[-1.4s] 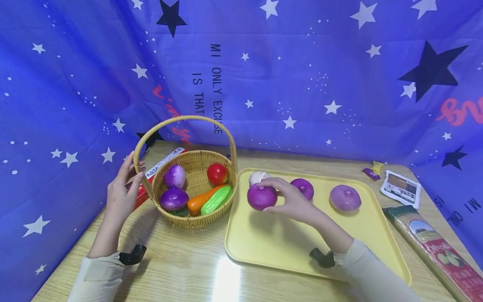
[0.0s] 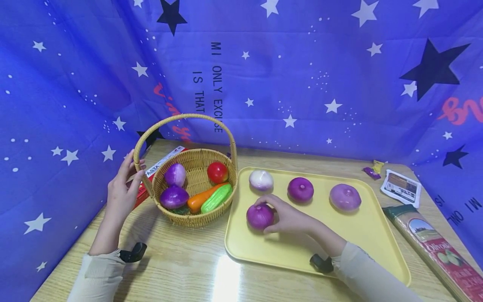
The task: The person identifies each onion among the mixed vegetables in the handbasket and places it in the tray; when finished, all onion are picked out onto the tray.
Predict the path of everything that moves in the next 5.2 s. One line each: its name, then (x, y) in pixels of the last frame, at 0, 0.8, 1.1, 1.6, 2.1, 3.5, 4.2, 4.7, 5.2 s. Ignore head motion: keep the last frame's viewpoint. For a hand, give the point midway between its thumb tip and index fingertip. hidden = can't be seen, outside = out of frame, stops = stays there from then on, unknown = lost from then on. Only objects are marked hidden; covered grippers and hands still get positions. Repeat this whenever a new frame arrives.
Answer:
right hand: (267, 217) (270, 204) (273, 198) (270, 186) (248, 172) (173, 148) (176, 167) (184, 174) (183, 169)

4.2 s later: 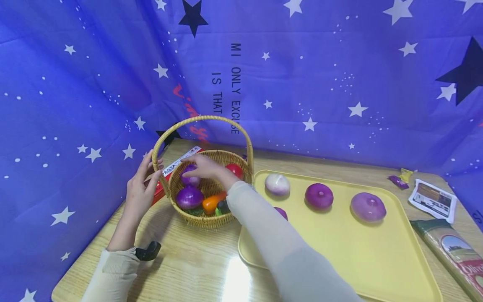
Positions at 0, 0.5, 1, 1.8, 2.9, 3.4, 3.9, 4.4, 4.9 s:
violet onion: (190, 175) (195, 175) (194, 171) (194, 159) (254, 172) (294, 184) (321, 194) (333, 203) (331, 210)
right hand: (192, 167) (200, 175) (199, 169) (197, 157) (258, 170) (296, 183) (322, 194) (335, 202) (336, 210)

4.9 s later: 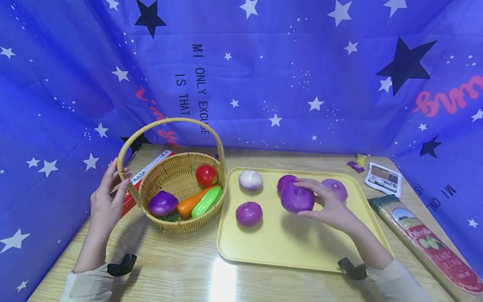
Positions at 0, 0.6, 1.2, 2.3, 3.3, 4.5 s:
violet onion: (297, 197) (294, 210) (293, 221) stops
right hand: (302, 197) (299, 210) (298, 218) (310, 200) (294, 189) (176, 156)

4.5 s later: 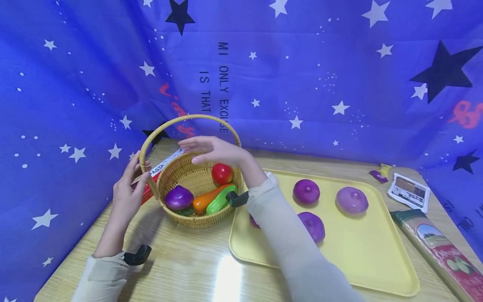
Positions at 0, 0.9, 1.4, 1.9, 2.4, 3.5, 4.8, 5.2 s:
dark purple onion: (179, 199) (179, 199) (179, 199) (178, 198) (177, 189) (208, 164) (323, 181) (358, 197)
right hand: (196, 153) (191, 178) (192, 190) (188, 193) (183, 184) (216, 162) (329, 181) (362, 197)

